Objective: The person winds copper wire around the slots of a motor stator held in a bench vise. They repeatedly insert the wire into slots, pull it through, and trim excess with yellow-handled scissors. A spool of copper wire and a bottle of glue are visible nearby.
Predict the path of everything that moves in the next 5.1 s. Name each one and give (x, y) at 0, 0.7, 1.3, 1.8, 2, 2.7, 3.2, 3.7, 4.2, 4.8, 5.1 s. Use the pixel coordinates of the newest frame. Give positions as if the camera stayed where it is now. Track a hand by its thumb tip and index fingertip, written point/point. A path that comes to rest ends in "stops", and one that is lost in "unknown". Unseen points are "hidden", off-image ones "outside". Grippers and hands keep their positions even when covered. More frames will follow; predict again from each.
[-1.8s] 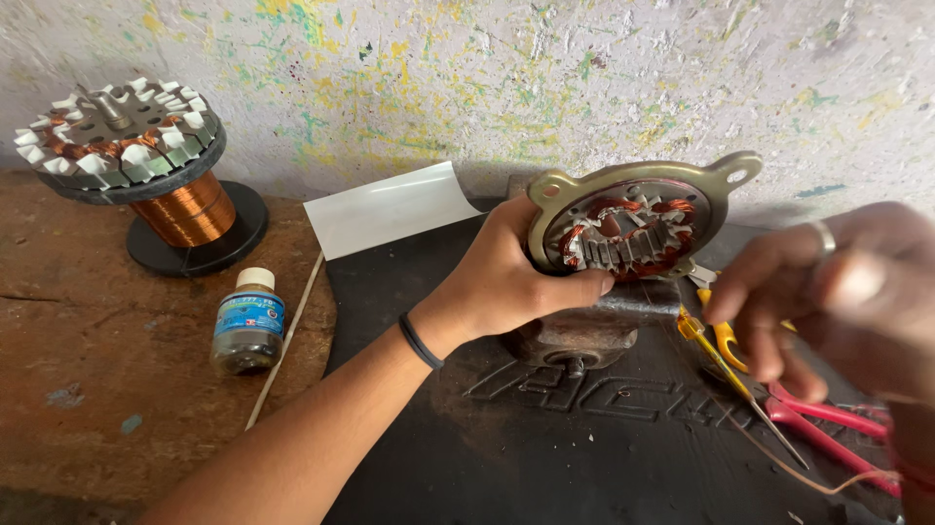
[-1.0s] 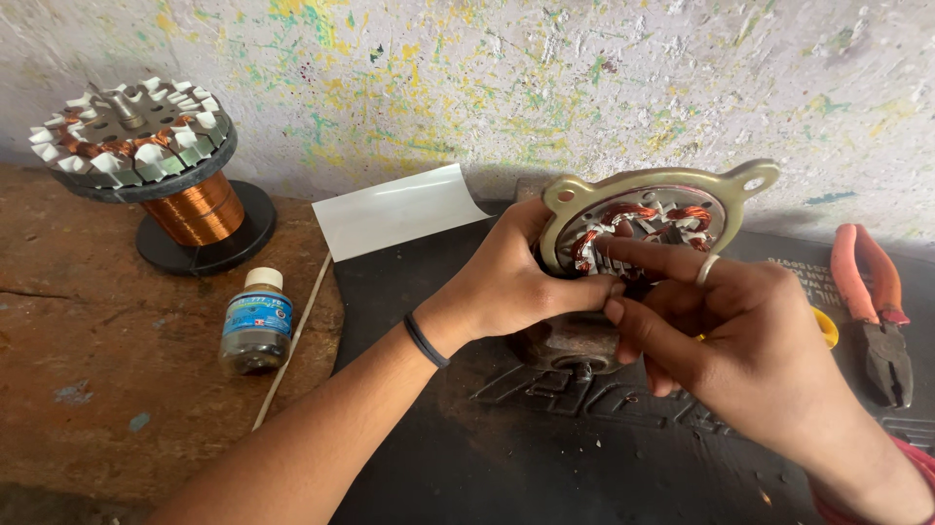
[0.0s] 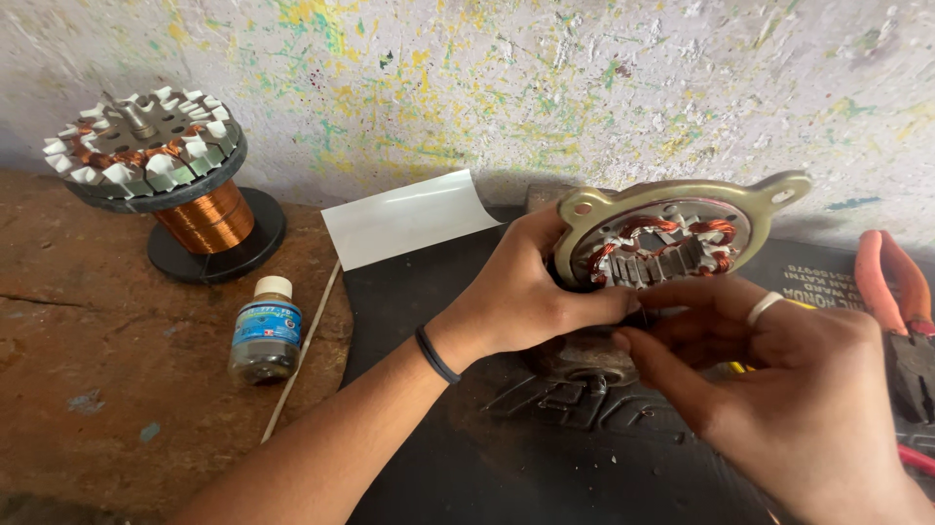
thin copper wire strand: hidden hidden hidden (611, 322) (609, 351) (626, 333) (606, 349) (631, 360) (645, 330) (637, 337) (626, 335)
left hand: (628, 304)/(634, 249) (622, 309)/(631, 243) (610, 316)/(628, 238) (628, 305)/(633, 249) (626, 308)/(636, 256) (639, 306)/(643, 249) (630, 303)/(652, 243) (653, 301)/(677, 230) (640, 385)/(548, 417) (655, 363)/(586, 417) (684, 325)/(640, 415)
right hand: (642, 343)/(653, 295) (644, 313)/(637, 288) (633, 334)/(637, 303) (628, 366)/(624, 343) (804, 285)/(831, 247) (661, 299)/(690, 200) (658, 302)/(666, 233) (663, 303)/(685, 220) (660, 304)/(677, 226) (652, 302)/(660, 239) (651, 297)/(660, 241)

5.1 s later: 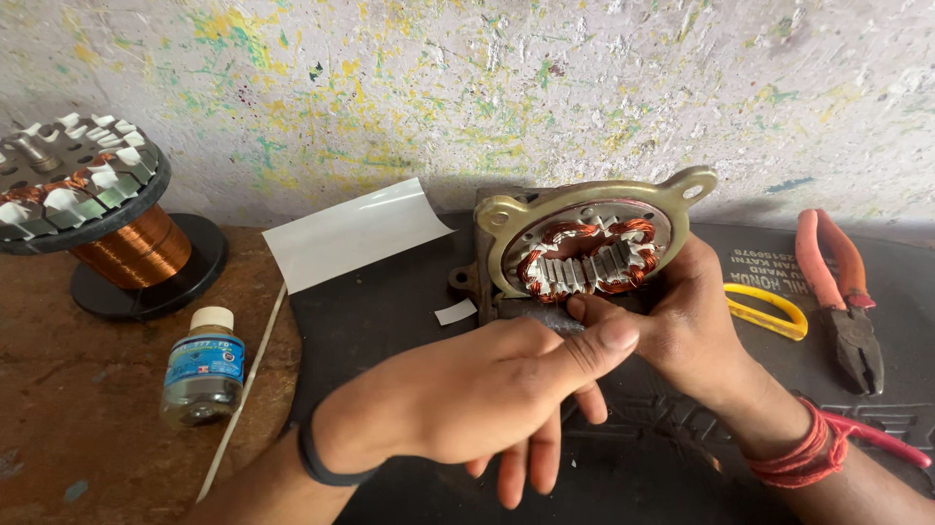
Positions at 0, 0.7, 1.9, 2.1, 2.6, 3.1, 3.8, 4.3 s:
thin copper wire strand: (550, 348) (524, 347) (537, 341) (539, 341) (533, 360) (553, 365) (542, 383) (552, 393)
left hand: (598, 336)/(572, 429) (526, 410)/(468, 467) (577, 271)/(557, 241) (574, 271)/(554, 232) (571, 304)/(570, 232) (567, 295)/(557, 254) (562, 309)/(575, 242) (571, 319)/(580, 257)
right hand: (579, 303)/(583, 244) (580, 306)/(584, 239) (590, 293)/(584, 216) (591, 295)/(577, 226) (588, 298)/(574, 235) (593, 304)/(588, 218) (595, 310)/(594, 229) (740, 268)/(796, 211)

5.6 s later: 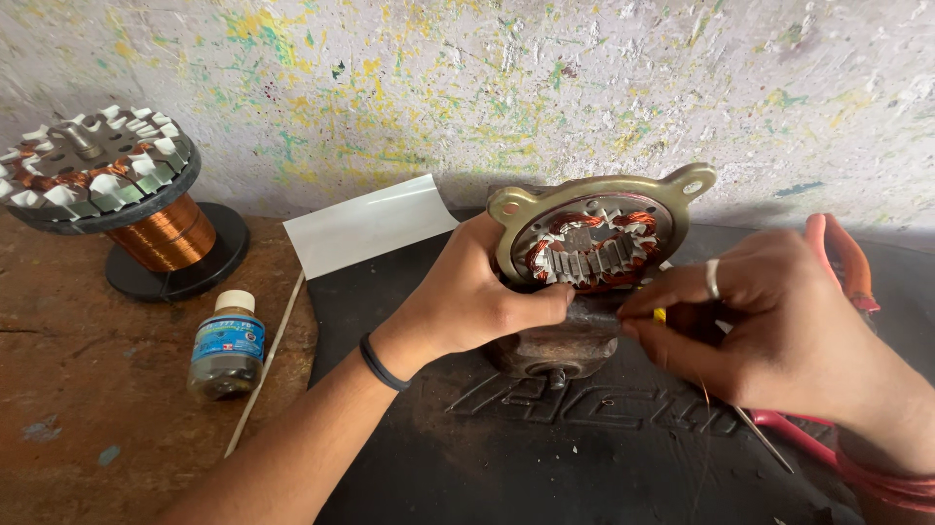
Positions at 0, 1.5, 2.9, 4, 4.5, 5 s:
thin copper wire strand: (602, 311) (632, 294) (602, 318) (570, 283) (603, 301) (628, 316)
left hand: (564, 300)/(580, 247) (565, 300)/(570, 232) (562, 303)/(564, 234) (563, 306)/(570, 258) stops
right hand: (632, 340)/(628, 310) (687, 313)/(693, 325) (662, 349)/(642, 321) (600, 287)/(592, 260) (723, 290)/(716, 269) (697, 348)/(692, 324)

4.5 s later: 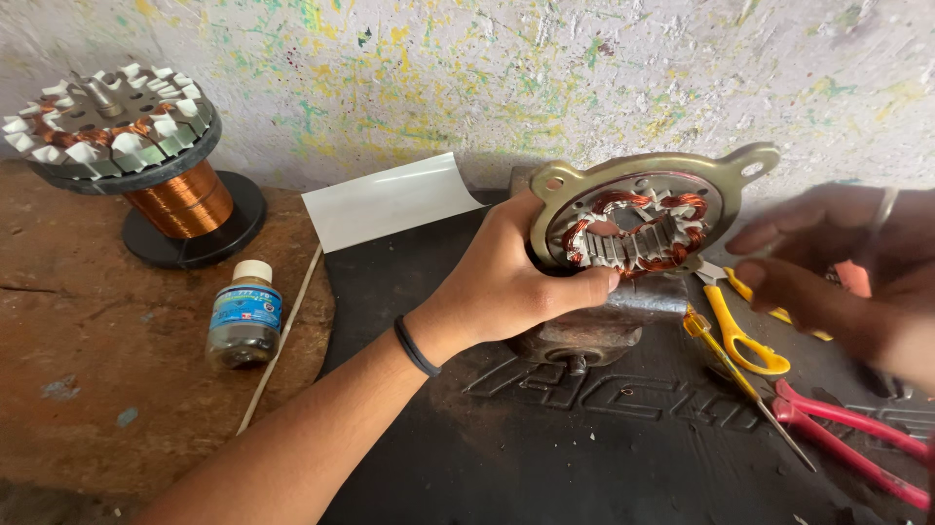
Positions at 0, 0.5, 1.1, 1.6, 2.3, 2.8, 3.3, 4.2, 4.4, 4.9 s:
thin copper wire strand: (646, 286) (666, 303) hidden hidden (636, 268) (591, 267) (582, 302) (606, 358) (592, 350) (610, 350)
left hand: (614, 284)/(618, 226) (617, 286)/(622, 231) (617, 286)/(625, 239) (616, 284)/(628, 230) (614, 283)/(623, 217) (539, 256)/(591, 226) (543, 263)/(573, 241) (595, 282)/(612, 224) (593, 284)/(607, 233) (602, 281)/(600, 225)
right hand: (768, 281)/(760, 259) (739, 339)/(735, 314) (697, 289)/(669, 234) (631, 326)/(608, 231) (677, 277)/(683, 275) (608, 282)/(613, 257) (574, 358)/(569, 331) (723, 244)/(808, 175) (639, 276)/(698, 160) (624, 279)/(644, 190)

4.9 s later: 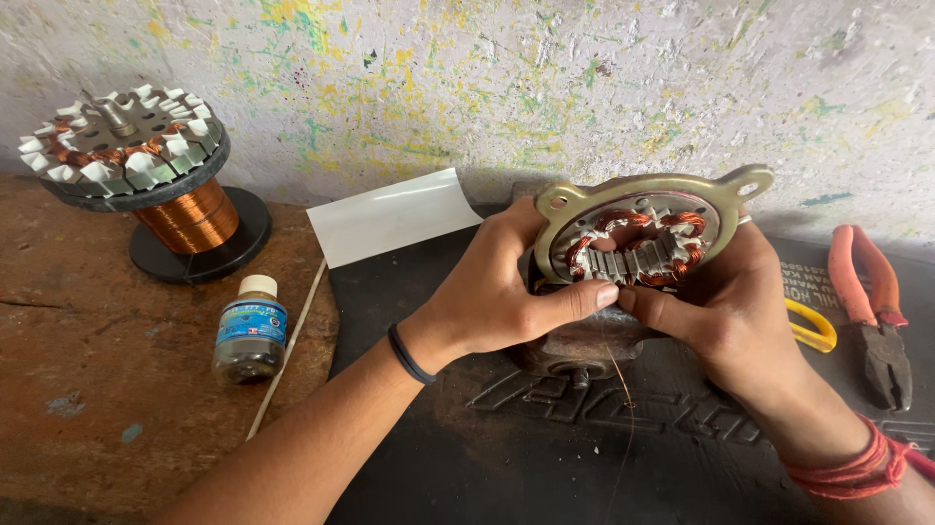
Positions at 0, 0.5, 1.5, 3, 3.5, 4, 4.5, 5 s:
thin copper wire strand: (617, 365) (602, 368) (614, 340) (605, 354) (603, 351) (587, 361) (607, 353) (601, 358)
left hand: (608, 298)/(604, 243) (597, 291)/(605, 231) (633, 268)/(588, 193) (615, 291)/(611, 222) (618, 294)/(610, 229) (605, 302)/(612, 230) (611, 290)/(610, 231) (609, 292)/(616, 230)
right hand: (628, 295)/(646, 209) (628, 296)/(663, 202) (637, 282)/(656, 207) (637, 286)/(646, 216) (637, 290)/(648, 217) (632, 290)/(638, 227) (637, 293)/(636, 226) (632, 296)/(630, 235)

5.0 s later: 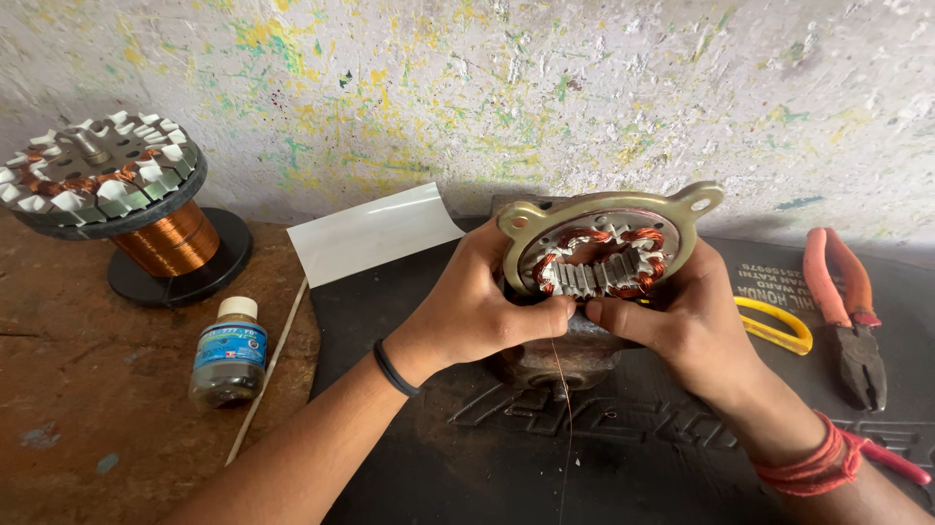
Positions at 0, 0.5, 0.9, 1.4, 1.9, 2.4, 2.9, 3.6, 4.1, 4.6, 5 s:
thin copper wire strand: (562, 376) (566, 382) (568, 396) (574, 402) (651, 388) (621, 329) (609, 337) hidden hidden (618, 323) (601, 323)
left hand: (568, 310)/(574, 249) (570, 310)/(570, 240) (573, 313)/(576, 252) (575, 311)/(580, 249) (571, 311)/(573, 257) (568, 316)/(573, 244) (565, 314)/(574, 250) (569, 308)/(574, 257) (570, 311)/(574, 259) (567, 319)/(575, 255) (563, 315)/(568, 268)
right hand: (594, 312)/(591, 252) (606, 316)/(604, 245) (677, 346)/(722, 371) (584, 398)/(572, 376) (666, 373)/(659, 353) (652, 336)/(645, 311) (644, 366)/(640, 343) outside/(576, 523) outside (667, 351)/(647, 320) (640, 342)/(633, 320)

